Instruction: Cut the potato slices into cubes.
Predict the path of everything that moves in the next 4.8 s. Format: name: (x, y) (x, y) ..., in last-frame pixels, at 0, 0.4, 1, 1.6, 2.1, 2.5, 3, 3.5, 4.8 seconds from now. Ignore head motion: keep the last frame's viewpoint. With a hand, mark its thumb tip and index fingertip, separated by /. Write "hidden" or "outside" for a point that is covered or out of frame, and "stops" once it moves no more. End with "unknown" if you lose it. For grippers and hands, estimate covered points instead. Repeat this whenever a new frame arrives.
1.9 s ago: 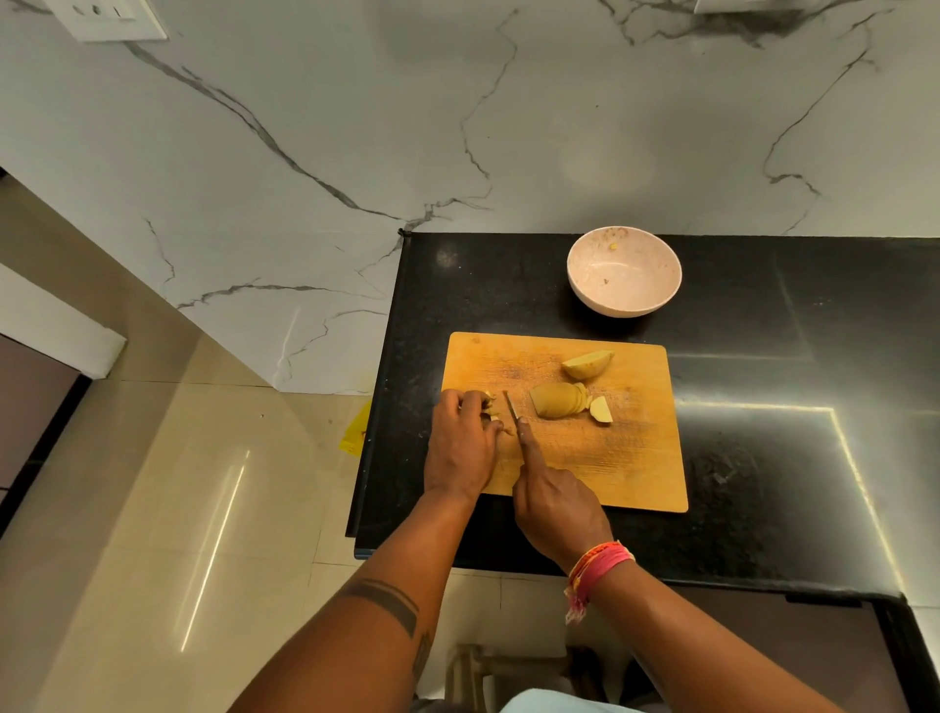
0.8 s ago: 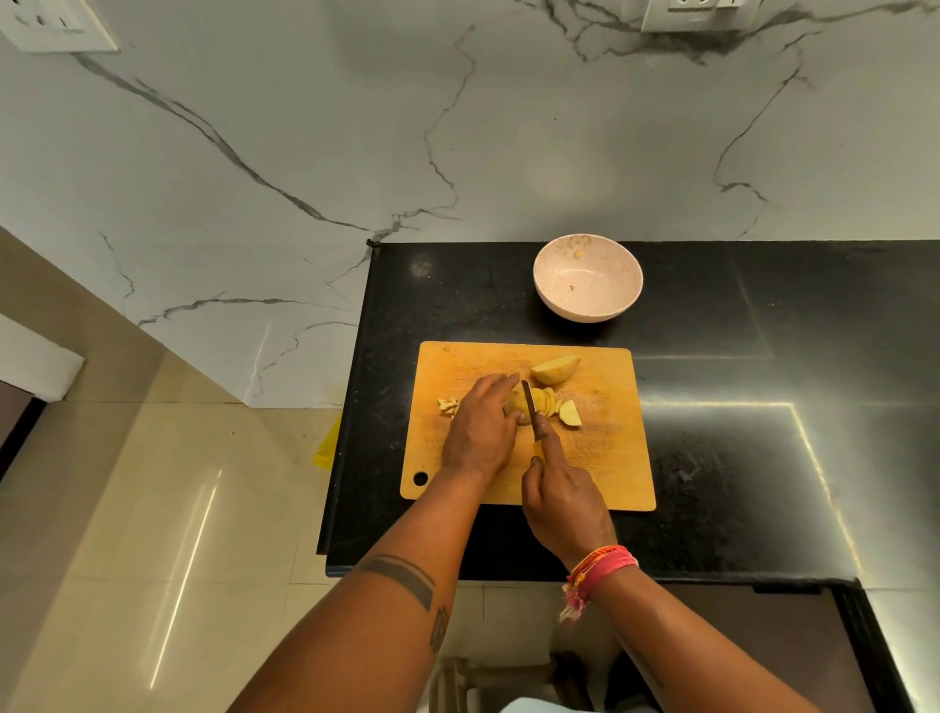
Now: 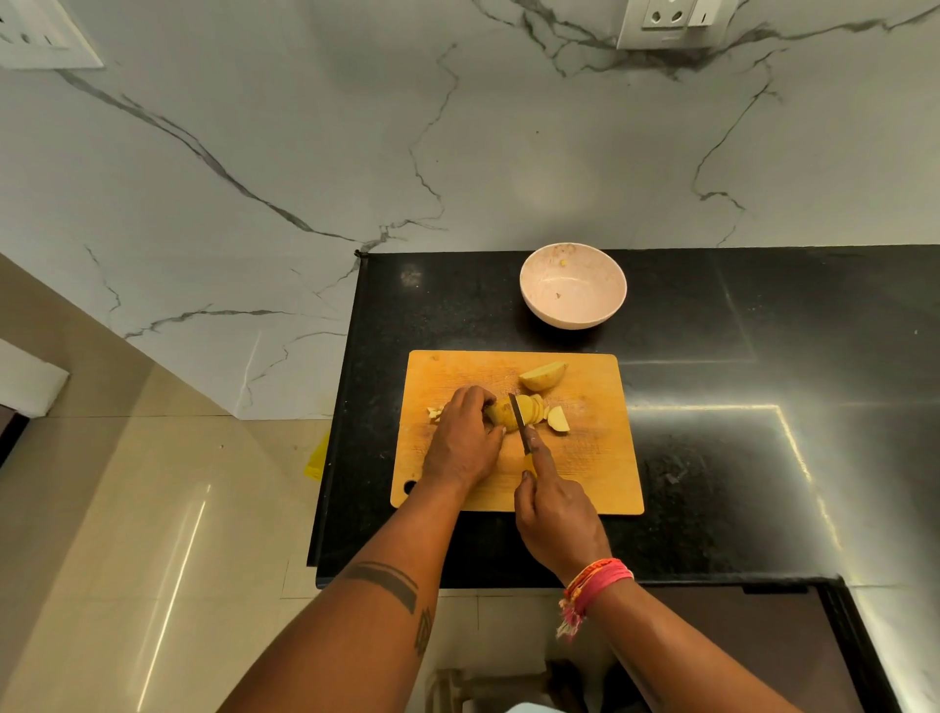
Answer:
small kitchen knife: (523, 432) (518, 430) (524, 429) (508, 445) (503, 447) (493, 448) (506, 476) (492, 458) (485, 464)
bunch of potato slices: (499, 413) (499, 414) (500, 416) (488, 442) stops
left hand: (503, 427)/(497, 398) (502, 423)/(497, 397) (503, 428)/(496, 396) (491, 451)/(485, 423) (487, 453)/(477, 421) (481, 449)/(474, 424) (485, 452)/(475, 424) (471, 450)/(470, 426) (465, 445)/(467, 431)
right hand: (523, 478)/(528, 425) (525, 477)/(528, 423) (527, 472)/(530, 420) (517, 494)/(516, 440) (511, 502)/(513, 443) (503, 506)/(502, 443) (522, 547)/(524, 478) (502, 511)/(501, 450) (500, 530)/(497, 461)

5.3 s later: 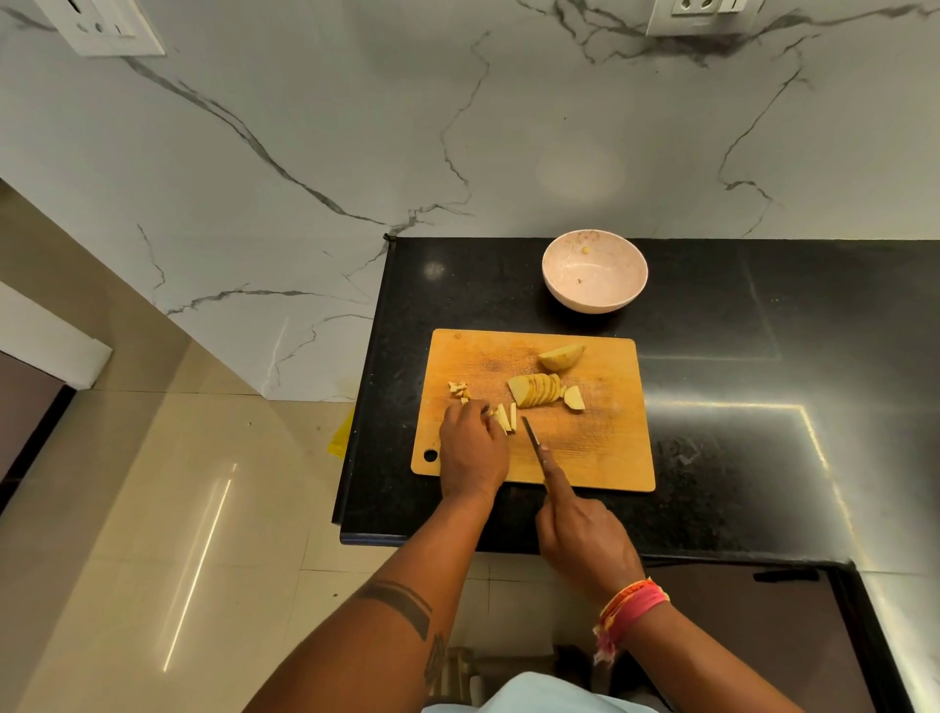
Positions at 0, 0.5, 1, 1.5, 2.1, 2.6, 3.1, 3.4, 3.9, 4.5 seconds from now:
small kitchen knife: (538, 448) (535, 435) (528, 435) (516, 431) (515, 423) (501, 413) (517, 441) (502, 424) (501, 429) (494, 427)
left hand: (495, 413)/(487, 401) (493, 421)/(496, 393) (491, 425)/(487, 396) (494, 421)/(488, 398) (495, 417)/(491, 393) (492, 415)/(490, 396) (494, 421)/(490, 399) (488, 423)/(483, 399) (487, 415)/(483, 397) (476, 421)/(475, 399)
right hand: (546, 503)/(550, 440) (544, 482)/(543, 427) (536, 482)/(536, 430) (525, 473)/(524, 420) (524, 466)/(520, 415) (510, 461)/(510, 406) (529, 494)/(532, 432) (511, 472)/(512, 417) (514, 489)/(514, 426) (504, 474)/(502, 419)

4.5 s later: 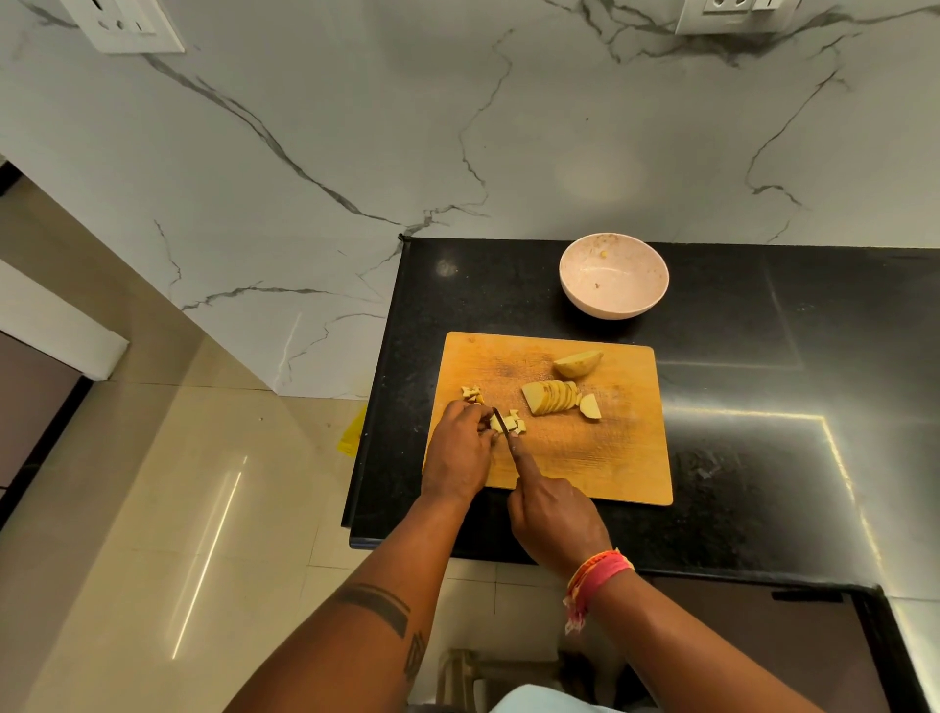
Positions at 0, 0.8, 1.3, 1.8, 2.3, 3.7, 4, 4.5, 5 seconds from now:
small kitchen knife: (508, 435) (516, 451) (526, 436) (501, 415) (559, 408) (543, 421) (562, 412) (539, 434) (538, 428)
bunch of potato slices: (508, 422) (507, 421) (508, 421) (486, 402) (466, 400) stops
bunch of potato slices: (533, 397) (533, 397) (533, 397) (533, 397) (540, 394) (516, 395) (518, 403) (518, 418) (517, 416)
left hand: (490, 427)/(489, 405) (496, 417)/(487, 400) (512, 435)/(505, 421) (484, 404)/(481, 396) (543, 403)/(535, 368) (526, 407)/(517, 375) (527, 418)/(524, 385) (513, 425)/(521, 403) (512, 424)/(511, 400)
right hand: (518, 483)/(517, 427) (532, 506)/(531, 442) (529, 497)/(536, 433) (510, 469)/(514, 411) (558, 455)/(567, 403) (547, 469)/(550, 415) (560, 462)/(569, 407) (542, 482)/(544, 427) (543, 474)/(544, 421)

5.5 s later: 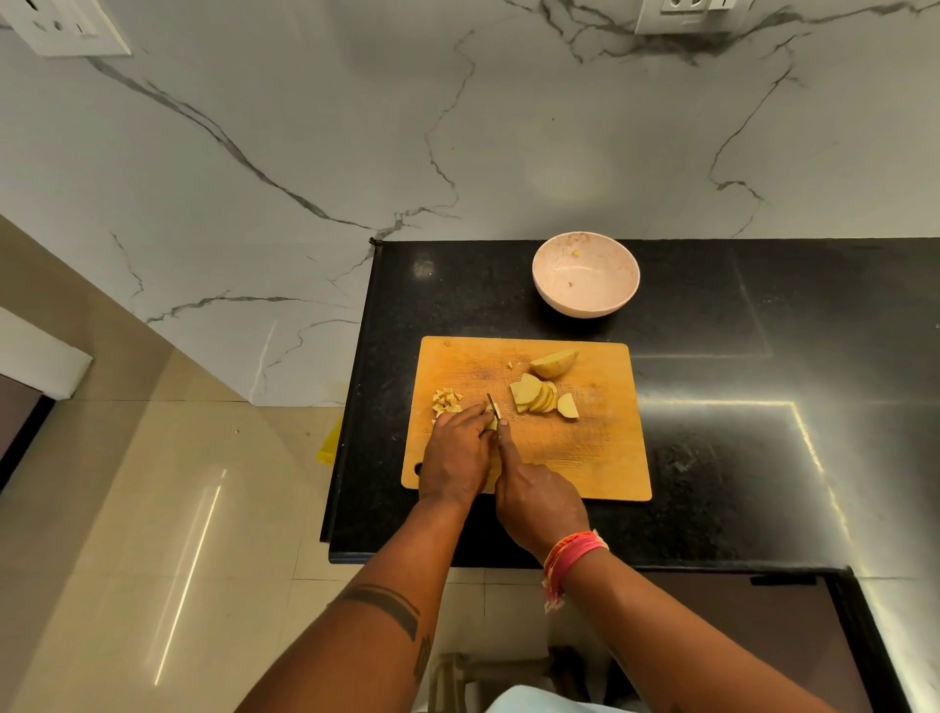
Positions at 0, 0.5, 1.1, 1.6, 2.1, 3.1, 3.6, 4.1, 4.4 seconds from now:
small kitchen knife: (499, 420) (512, 451) (516, 457) (496, 423) (512, 458) (493, 425) (530, 437) (530, 442) (523, 448)
left hand: (487, 424)/(488, 405) (488, 424)/(486, 408) (484, 426)/(484, 417) (483, 425)/(484, 414) (483, 425)/(484, 417) (481, 421)/(482, 413) (501, 416)/(484, 398) (500, 428)/(493, 395) (513, 428)/(486, 398)
right hand: (510, 471)/(508, 415) (526, 513)/(529, 449) (527, 510)/(531, 450) (509, 467)/(503, 413) (530, 514)/(529, 452) (513, 470)/(501, 416) (549, 485)/(540, 430) (543, 485)/(537, 433) (531, 488)/(525, 439)

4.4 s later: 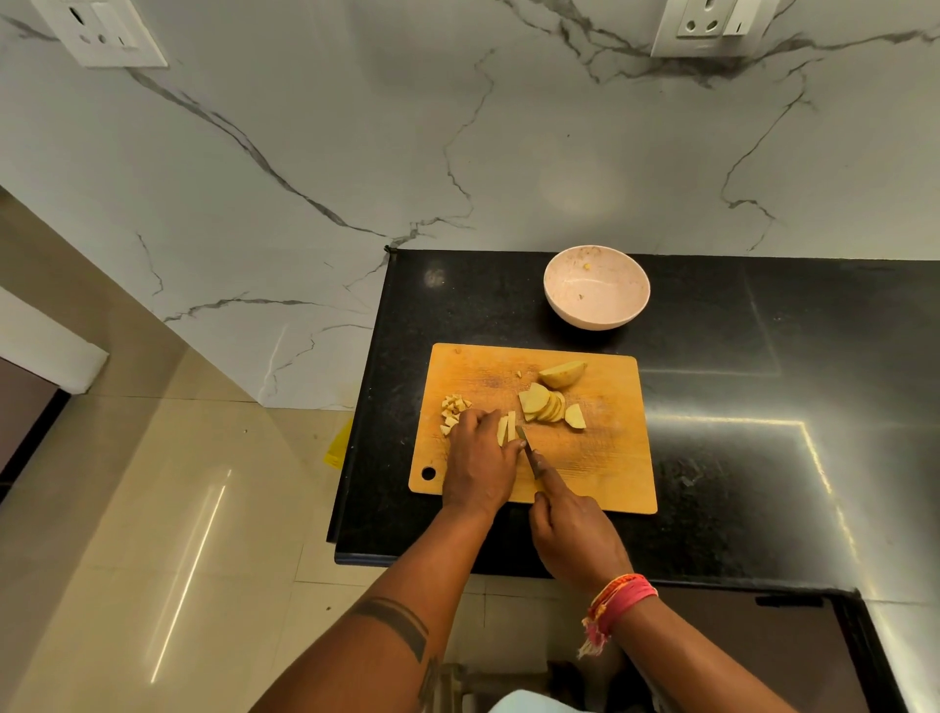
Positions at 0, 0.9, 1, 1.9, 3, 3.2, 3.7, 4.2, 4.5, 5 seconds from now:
small kitchen knife: (530, 456) (532, 447) (529, 449) (510, 420) (516, 448) (521, 454) (502, 429) (505, 443) (497, 434) (503, 455)
left hand: (520, 436)/(495, 405) (504, 436)/(496, 401) (502, 437)/(493, 402) (504, 424)/(501, 406) (500, 425)/(494, 400) (497, 429)/(492, 400) (492, 426)/(488, 406) (488, 433)/(487, 406) (483, 428)/(483, 413) (483, 420)/(479, 409)
right hand: (537, 496)/(533, 447) (540, 487)/(538, 438) (535, 493)/(534, 441) (515, 470)/(520, 419) (526, 510)/(530, 446) (533, 513)/(536, 450) (511, 477)/(509, 423) (516, 497)/(518, 435) (505, 483)/(504, 428) (519, 518)/(518, 452)

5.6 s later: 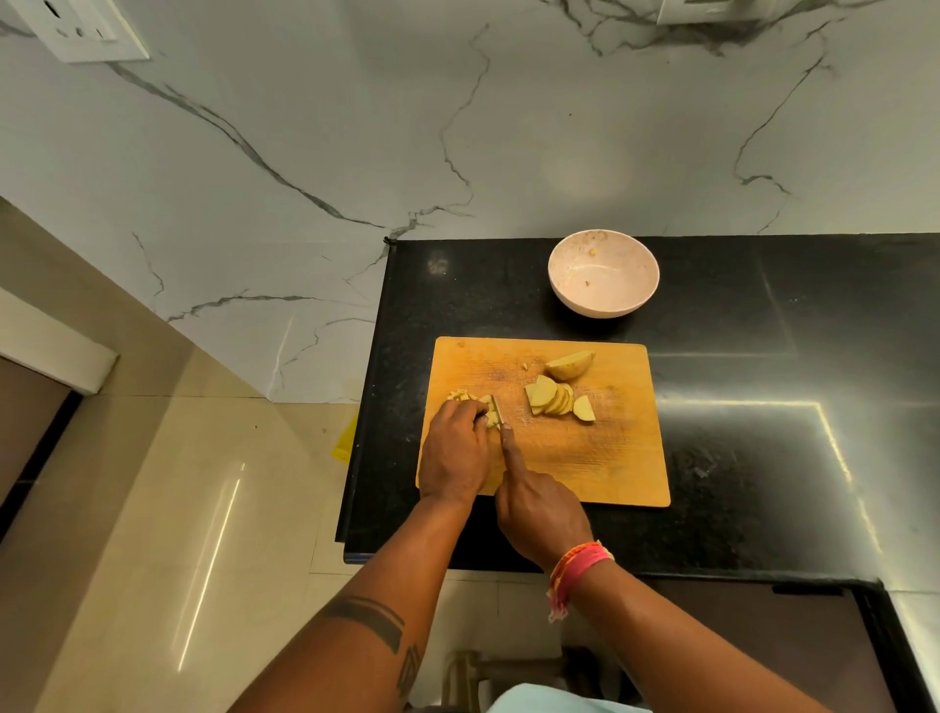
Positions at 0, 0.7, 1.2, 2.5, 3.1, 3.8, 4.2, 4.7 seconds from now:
small kitchen knife: (502, 425) (573, 407) (571, 415) (534, 439) (547, 475) (529, 441) (542, 480) (525, 447)
bunch of potato slices: (540, 393) (547, 389) (533, 386) (524, 435) stops
left hand: (483, 413)/(485, 404) (556, 395)/(545, 358) (527, 382)/(532, 360) (523, 437)/(519, 413) (524, 441)/(516, 415) (513, 440)/(513, 419) (515, 442)/(512, 421) (505, 438)/(509, 427)
right hand: (508, 480)/(514, 423) (573, 457)/(582, 401) (572, 464)/(581, 407) (535, 496)/(543, 436) (557, 539)/(566, 474) (536, 498)/(541, 437) (551, 549)/(559, 481) (533, 501)/(533, 443)

